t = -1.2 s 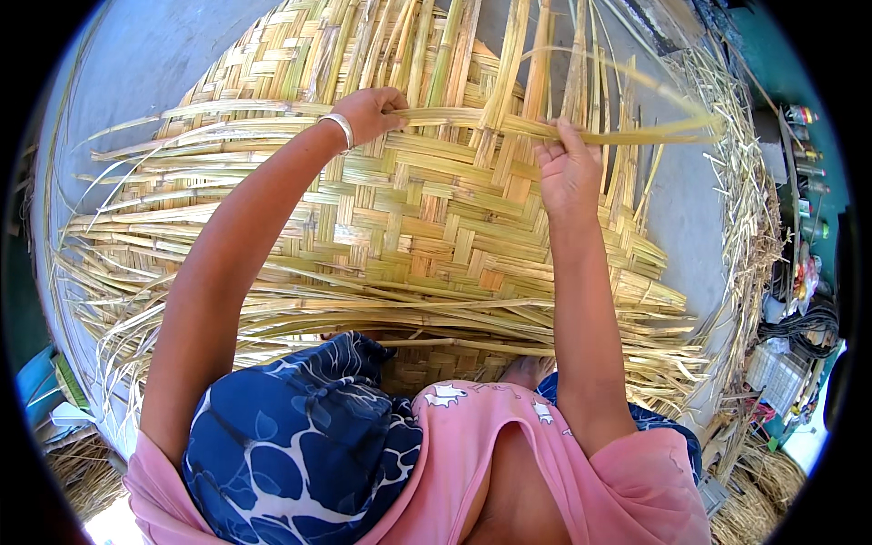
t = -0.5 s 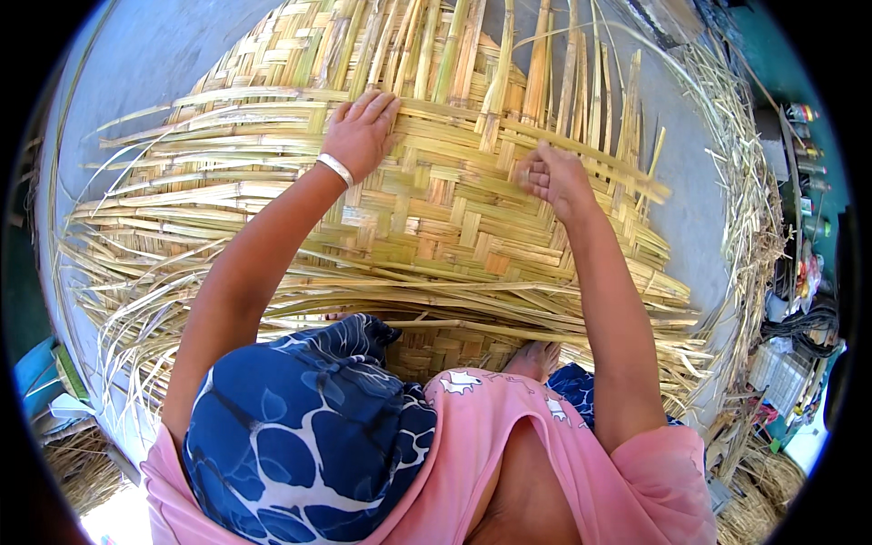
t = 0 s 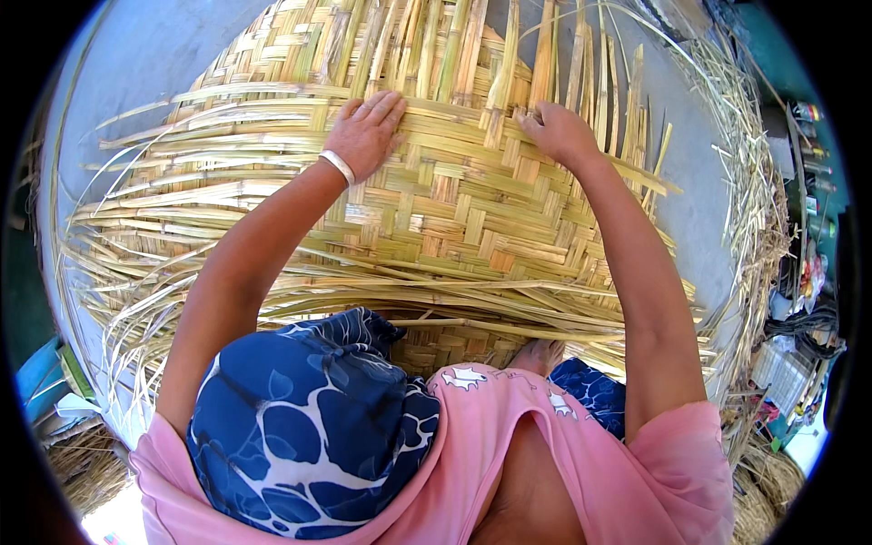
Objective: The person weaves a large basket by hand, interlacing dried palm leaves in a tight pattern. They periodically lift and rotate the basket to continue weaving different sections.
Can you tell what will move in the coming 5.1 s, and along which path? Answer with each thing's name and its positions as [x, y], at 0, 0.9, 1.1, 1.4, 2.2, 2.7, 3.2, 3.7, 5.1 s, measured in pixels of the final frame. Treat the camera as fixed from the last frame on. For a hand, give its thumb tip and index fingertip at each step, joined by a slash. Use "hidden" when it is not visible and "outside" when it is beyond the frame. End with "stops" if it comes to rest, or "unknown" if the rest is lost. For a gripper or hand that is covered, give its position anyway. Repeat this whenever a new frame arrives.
long dried palm weaving strip: [518, 128] [485, 118] [485, 118] [485, 118] [485, 118] [524, 127] [556, 141] [537, 113] [531, 101]
tapered dried palm strip: [507, 65] [503, 52] [503, 46] outside [496, 41] stops
left hand: [400, 133]/[400, 100] [399, 131]/[387, 86] [399, 131]/[387, 89] [399, 132]/[385, 90] [383, 135]/[370, 93] [410, 98]/[417, 77] [527, 135]/[526, 120] [537, 133]/[525, 124] [534, 130]/[520, 121]
right hand: [523, 121]/[542, 122] [500, 55]/[501, 61] [503, 34]/[504, 44] outside outside [600, 192]/[595, 194] [614, 174]/[603, 172] [587, 125]/[575, 119] [596, 86]/[584, 79]

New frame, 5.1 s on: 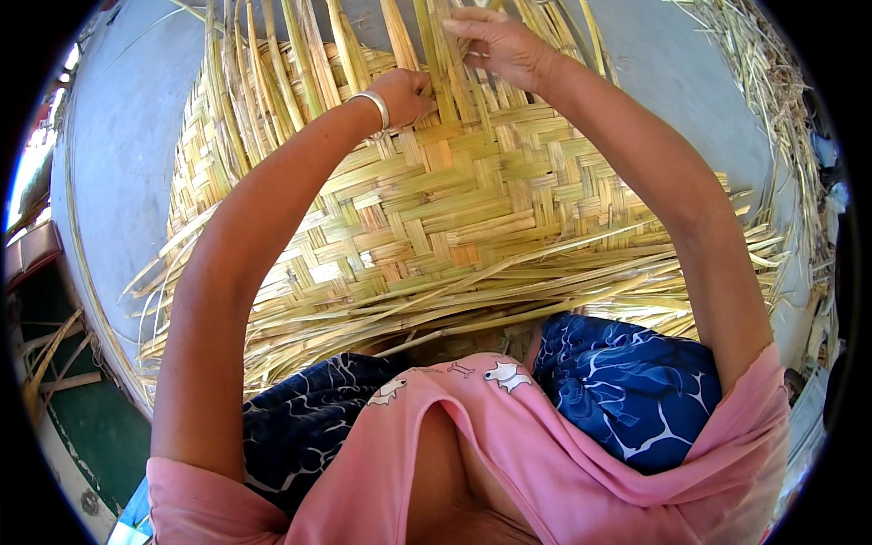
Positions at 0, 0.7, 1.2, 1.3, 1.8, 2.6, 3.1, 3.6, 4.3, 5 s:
long dried palm weaving strip: [447, 65] [499, 89] [506, 97] [506, 94] [507, 96] [521, 73] [457, 54] [457, 56] [519, 87] [518, 98]
left hand: [437, 105]/[419, 105] [416, 134]/[415, 104] [425, 150]/[422, 116] [424, 149]/[421, 115] [421, 137]/[427, 111] [516, 100]/[504, 86] [501, 80]/[483, 84] [496, 81]/[479, 84] [508, 94]/[493, 84] [488, 117]/[487, 87]
right hand: [449, 25]/[442, 24] [521, 82]/[516, 77] [539, 89]/[538, 81] [546, 85]/[547, 76] [558, 95]/[555, 89] [578, 89]/[570, 82] [519, 43]/[522, 41] [525, 60]/[527, 57] [565, 71]/[561, 65] [568, 90]/[567, 84]

